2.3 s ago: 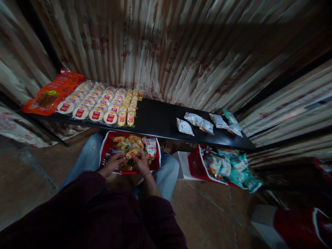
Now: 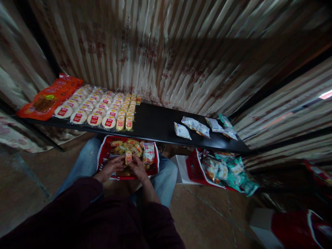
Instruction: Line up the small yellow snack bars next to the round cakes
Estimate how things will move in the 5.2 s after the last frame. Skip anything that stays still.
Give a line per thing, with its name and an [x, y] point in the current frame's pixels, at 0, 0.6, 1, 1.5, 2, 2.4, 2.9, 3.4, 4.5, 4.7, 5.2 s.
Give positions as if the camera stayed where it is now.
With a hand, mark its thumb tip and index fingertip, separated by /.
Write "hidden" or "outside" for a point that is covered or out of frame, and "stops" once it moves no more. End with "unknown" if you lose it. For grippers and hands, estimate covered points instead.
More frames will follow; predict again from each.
small yellow snack bar: [129, 157] [128, 159] [128, 159] [125, 160] [122, 159] [122, 159] [125, 159] [128, 160] [127, 159] [128, 158] [134, 149]
left hand: [124, 163]/[125, 157] [123, 162]/[125, 157] [123, 163]/[125, 158] [125, 164]/[125, 160] [123, 161]/[124, 160] [120, 160]/[124, 161] [124, 161]/[125, 156] [125, 165]/[125, 161] [126, 163]/[125, 158] [128, 162]/[126, 159] [133, 155]/[132, 150]
right hand: [129, 162]/[130, 155] [129, 163]/[132, 158] [129, 162]/[132, 160] [129, 163]/[126, 160] [127, 163]/[125, 160] [128, 162]/[125, 160] [129, 162]/[126, 161] [127, 163]/[126, 163] [130, 161]/[132, 162] [130, 161]/[132, 161] [135, 155]/[136, 151]

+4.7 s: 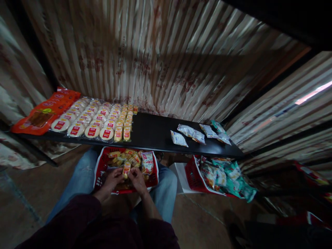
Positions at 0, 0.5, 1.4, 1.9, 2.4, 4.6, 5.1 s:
small yellow snack bar: [126, 169] [132, 160] [142, 128] [141, 119] [139, 114] [135, 114] [135, 114]
left hand: [126, 174]/[124, 170] [131, 166]/[130, 161] [140, 136]/[141, 132] [143, 126]/[145, 124] unknown
right hand: [129, 172]/[130, 172] [133, 166]/[135, 162] [143, 134]/[144, 131] [144, 125]/[143, 124] [141, 120]/[141, 119] [142, 134]/[137, 131] [128, 176]/[126, 168]

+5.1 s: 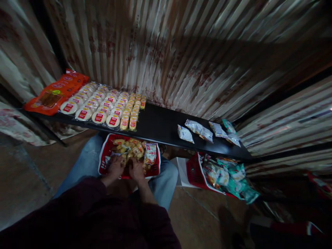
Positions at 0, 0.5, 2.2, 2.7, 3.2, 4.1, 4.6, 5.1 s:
left hand: [125, 161]/[127, 158] [124, 163]/[123, 156] [122, 163]/[124, 155] [123, 164]/[124, 157] [120, 161]/[121, 154] [120, 159]/[121, 155] [122, 161]/[122, 156] [123, 161]/[125, 156]

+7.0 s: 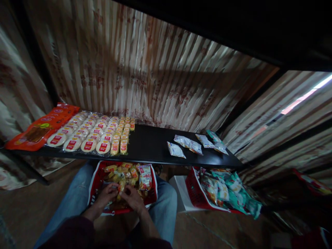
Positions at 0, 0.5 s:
small yellow snack bar: [121, 189] [127, 178]
left hand: [120, 190]/[118, 187] [124, 182]/[125, 179]
right hand: [121, 193]/[121, 193] [128, 184]/[128, 175]

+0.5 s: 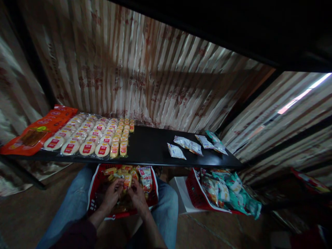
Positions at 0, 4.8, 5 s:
small yellow snack bar: [127, 182] [133, 129] [133, 129]
left hand: [125, 187]/[125, 183] [138, 133]/[141, 130] [138, 133]/[141, 130]
right hand: [128, 188]/[128, 179] [136, 136]/[134, 134] [136, 136]/[134, 134]

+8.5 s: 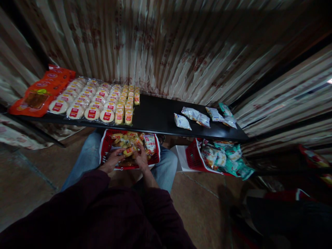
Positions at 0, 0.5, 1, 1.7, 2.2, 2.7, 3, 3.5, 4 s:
small yellow snack bar: [129, 151] [130, 152] [129, 148] [125, 148] [122, 148] [125, 149] [126, 148] [128, 149] [132, 145]
left hand: [127, 155]/[126, 150] [127, 156]/[126, 152] [127, 155]/[126, 151] [123, 155]/[124, 152] [122, 154]/[123, 152] [124, 153]/[123, 152] [127, 155]/[125, 155] [125, 152]/[124, 152] [132, 148]/[130, 145]
right hand: [135, 151]/[137, 144] [134, 151]/[135, 149] [129, 155]/[131, 146] [131, 152]/[130, 147] [130, 152]/[128, 148] [128, 153]/[128, 150] [127, 155]/[128, 151] [129, 153]/[129, 150] [134, 149]/[133, 146]

